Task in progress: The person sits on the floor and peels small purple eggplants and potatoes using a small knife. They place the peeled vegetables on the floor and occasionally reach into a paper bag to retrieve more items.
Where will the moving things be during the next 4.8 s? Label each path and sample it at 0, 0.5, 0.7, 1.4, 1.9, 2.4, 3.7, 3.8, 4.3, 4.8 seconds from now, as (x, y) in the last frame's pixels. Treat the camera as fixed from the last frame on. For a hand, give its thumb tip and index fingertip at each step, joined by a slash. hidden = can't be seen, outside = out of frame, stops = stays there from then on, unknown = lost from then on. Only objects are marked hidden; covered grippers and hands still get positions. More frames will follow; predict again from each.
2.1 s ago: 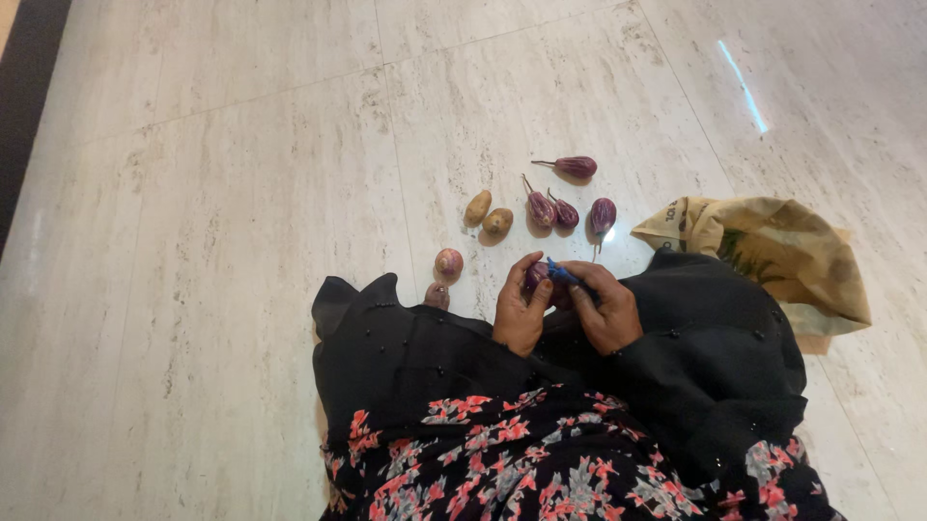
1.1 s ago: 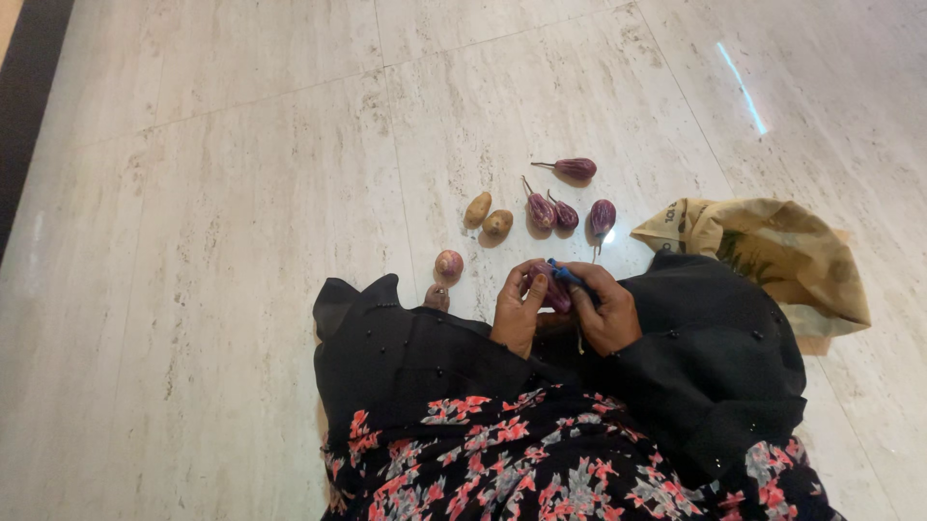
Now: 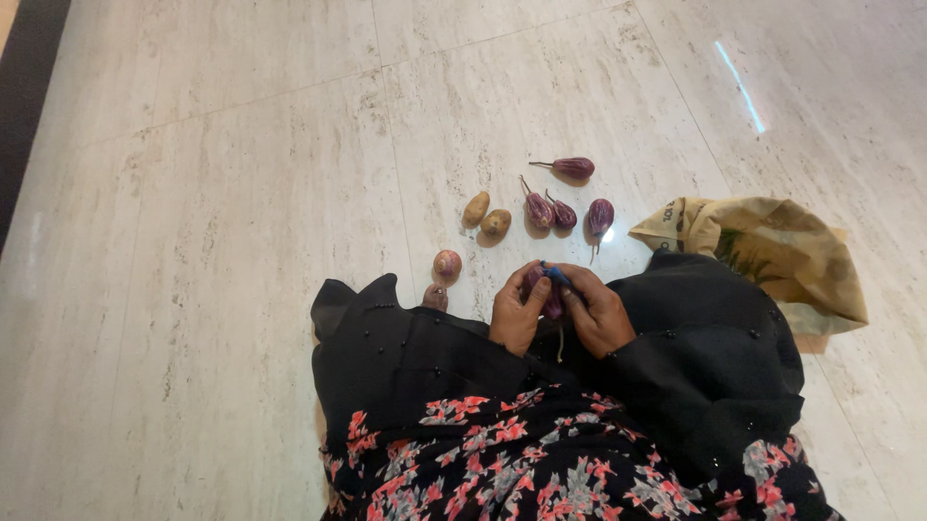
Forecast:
small dark purple eggplant: (545, 292) (540, 301) (541, 302) (538, 297) (538, 294) (532, 293) (526, 309) (525, 307) (534, 311) (546, 314)
blue peeling tool: (556, 276) (552, 281) (554, 282) (551, 279) (553, 282) (545, 288) (529, 291) (525, 291) (533, 296) (550, 286)
left hand: (545, 281)/(542, 263) (544, 284)/(541, 270) (546, 286)/(540, 273) (544, 281)/(532, 272) (539, 279)/(534, 268) (514, 275)/(529, 266) (500, 273)/(518, 264) (495, 273)/(515, 264) (512, 279)/(524, 272) (542, 294)/(546, 276)
right hand: (566, 293)/(553, 268) (559, 296)/(547, 278) (561, 295)/(547, 276) (564, 294)/(546, 272) (568, 293)/(548, 266) (565, 297)/(539, 272) (549, 315)/(530, 275) (554, 320)/(526, 278) (559, 324)/(531, 280) (569, 314)/(549, 270)

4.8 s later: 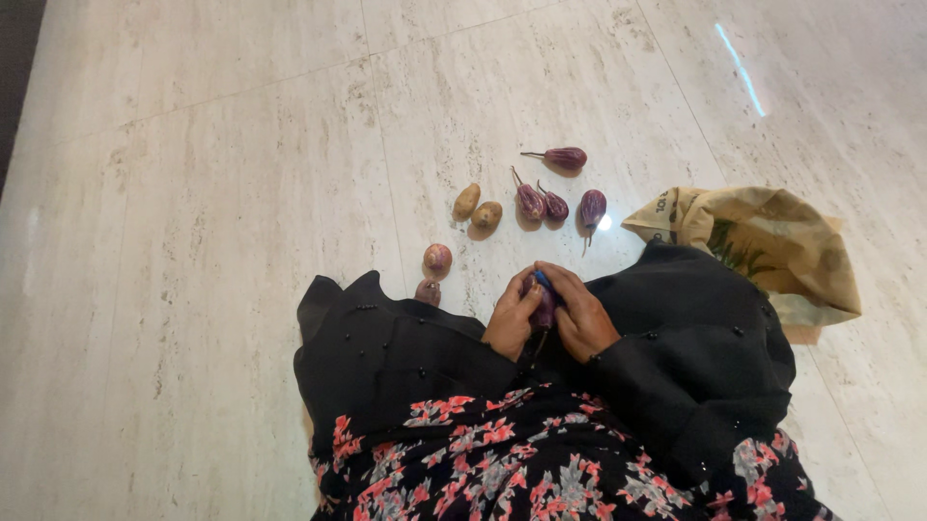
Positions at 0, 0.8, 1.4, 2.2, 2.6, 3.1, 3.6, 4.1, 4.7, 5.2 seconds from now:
small dark purple eggplant: (540, 305) (539, 304) (531, 305) (525, 279) (537, 280) (542, 304) (540, 300) (508, 283) (552, 280) (532, 194)
blue peeling tool: (543, 278) (545, 281) (535, 287) (542, 281) (556, 272) (555, 283) (551, 278) (555, 297) (570, 277) (640, 261)
left hand: (536, 285)/(541, 267) (533, 284)/(536, 267) (532, 285)/(531, 270) (532, 275)/(517, 255) (539, 284)/(524, 258) (537, 289)/(531, 259) (540, 283)/(535, 261) (526, 286)/(505, 262) (568, 306)/(540, 255) (538, 212)/(532, 178)
right hand: (562, 305)/(541, 262) (557, 299)/(542, 267) (545, 305)/(529, 270) (549, 298)/(536, 266) (556, 287)/(546, 255) (562, 300)/(538, 266) (553, 286)/(536, 269) (561, 304)/(538, 284) (570, 286)/(554, 259) (639, 264)/(641, 232)

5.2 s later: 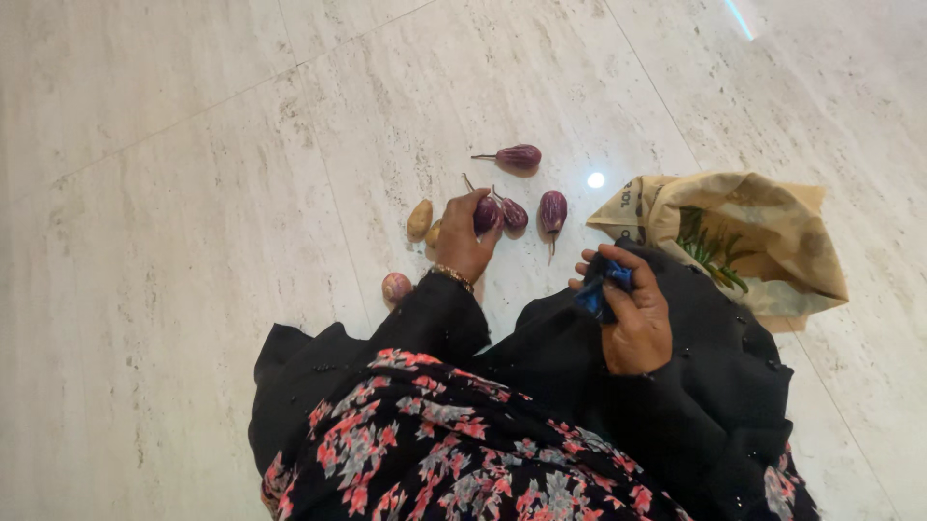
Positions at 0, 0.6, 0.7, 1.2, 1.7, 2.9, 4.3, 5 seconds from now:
small dark purple eggplant: (485, 214) (514, 182) (512, 181) (502, 184) (493, 188) stops
blue peeling tool: (608, 282) (597, 285) (596, 283) (587, 283) (583, 292) (777, 246) hidden hidden
tan bag: (734, 242) (734, 242) (734, 242) (734, 242) (734, 242) (709, 218) (702, 188) (674, 189)
left hand: (499, 225)/(486, 191) (509, 187)/(524, 168) (512, 190)/(518, 173) (535, 164)/(538, 147) (569, 231)/(561, 197) (640, 230)/(648, 227) (633, 256)/(619, 239) (590, 219)/(591, 208)
right hand: (607, 285)/(605, 250) (600, 282)/(590, 258) (600, 281)/(591, 257) (587, 277)/(575, 261) (584, 288)/(570, 272) (762, 241)/(778, 239) (609, 179)/(617, 173) (620, 202)/(636, 193)

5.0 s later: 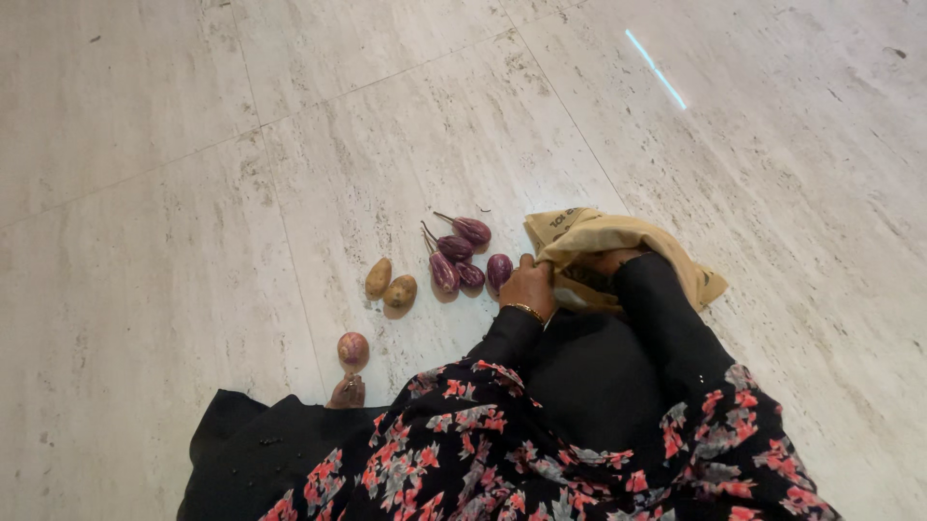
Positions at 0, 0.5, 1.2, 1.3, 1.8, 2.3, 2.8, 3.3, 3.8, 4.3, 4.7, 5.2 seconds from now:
blue peeling tool: hidden (540, 319) (480, 354) (474, 356) (458, 372) (447, 384) (443, 383) (456, 370) (464, 391) (451, 406) (471, 367) (463, 399)
tan bag: (620, 255) (621, 291) stops
small potato: hidden (519, 310) (472, 412) (466, 405) (467, 402) (435, 379) (449, 390) (451, 380) (454, 371) (439, 373) (455, 380) (450, 368)
left hand: (548, 279)/(548, 269) (523, 314)/(533, 306) (465, 390)/(476, 384) (458, 386)/(467, 381) (460, 381)/(463, 382) (439, 372)/(438, 361) (431, 372)/(447, 366) (437, 373)/(439, 354) (442, 364)/(455, 357) (427, 369)/(436, 353) (459, 382)/(459, 359) (436, 359)/(453, 361)
right hand: (574, 264)/(588, 257) (523, 330)/(531, 300) (477, 372)/(474, 344) (475, 378)/(467, 346) (475, 377)/(463, 355) (468, 397)/(449, 383) (474, 392)/(448, 379) (479, 383)/(457, 368) (482, 386)/(465, 378) (475, 411)/(453, 405) (489, 372)/(470, 359) (481, 396)/(464, 391)

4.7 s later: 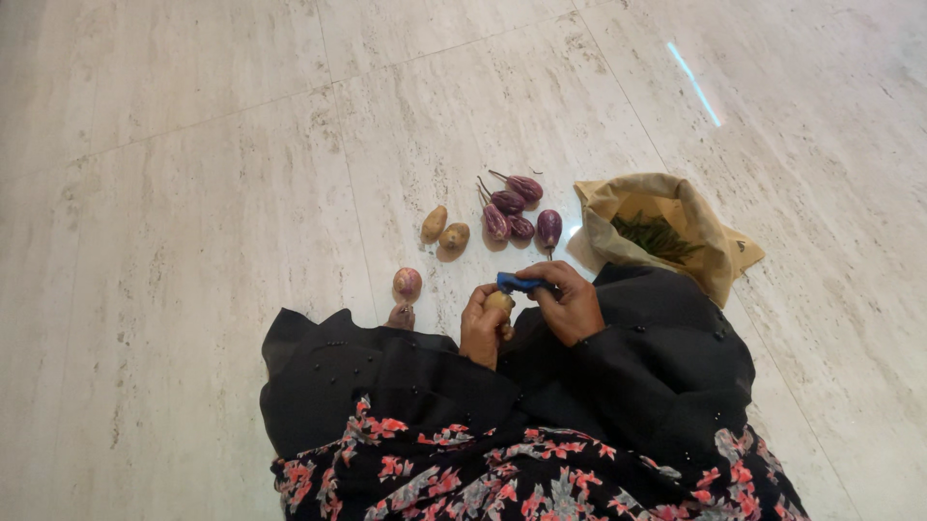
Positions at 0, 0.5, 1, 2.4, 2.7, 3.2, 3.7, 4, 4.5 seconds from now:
blue peeling tool: (520, 284) (509, 315) (518, 280) (528, 283) (519, 300) (520, 293) (527, 283) (527, 283) (526, 293)
small potato: (498, 305) (494, 295) (498, 298) (498, 297) (487, 290) (493, 295) (508, 301) (507, 297) (498, 296)
left hand: (502, 307)/(503, 288) (483, 284)/(497, 290) (508, 297)/(501, 281) (492, 287)/(505, 286) (491, 286)/(488, 280) (481, 285)/(494, 282) (507, 291)/(515, 285) (511, 291)/(509, 284) (503, 288)/(505, 290)
right hand: (536, 290)/(520, 275) (526, 313)/(510, 307) (534, 286)/(518, 273) (527, 289)/(515, 271) (525, 305)/(504, 288) (528, 301)/(510, 282) (528, 288)/(515, 269) (524, 291)/(520, 268) (524, 299)/(514, 285)

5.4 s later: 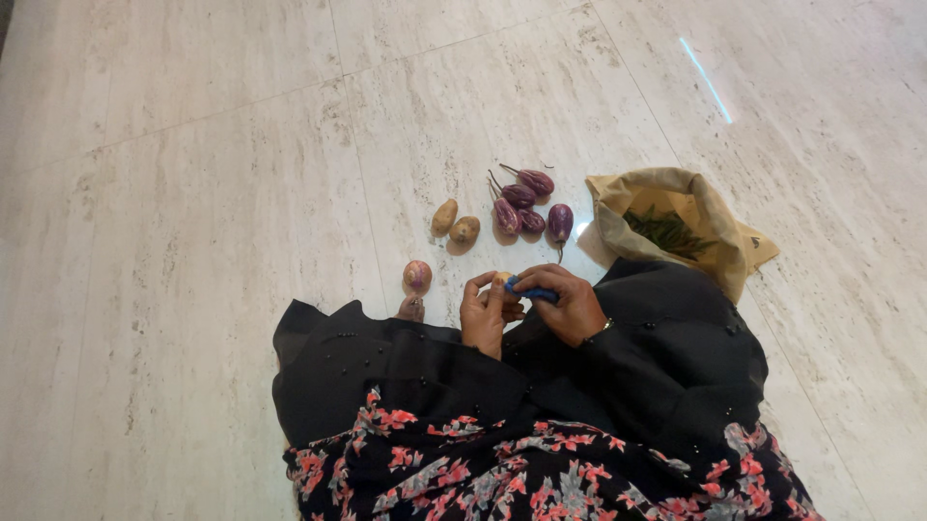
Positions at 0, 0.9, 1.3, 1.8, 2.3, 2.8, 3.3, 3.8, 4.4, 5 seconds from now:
small potato: (503, 285) (506, 297) (515, 301) (515, 303) (511, 307) (498, 299) (501, 307) (487, 294) (489, 293) hidden
left hand: (499, 281)/(499, 276) (497, 281)/(510, 286) (515, 286)/(522, 294) (496, 282)/(520, 292) (488, 284)/(518, 298) (475, 284)/(496, 284) (482, 283)/(493, 281) (500, 279)/(492, 286) (492, 281)/(495, 285) (527, 299)/(504, 266)
right hand: (535, 298)/(522, 284) (525, 298)/(519, 280) (524, 289)/(523, 277) (524, 290)/(521, 278) (522, 297)/(518, 284) (517, 300)/(512, 287) (518, 300)/(510, 287) (517, 301)/(513, 284) (520, 298)/(508, 280) (535, 293)/(515, 285)

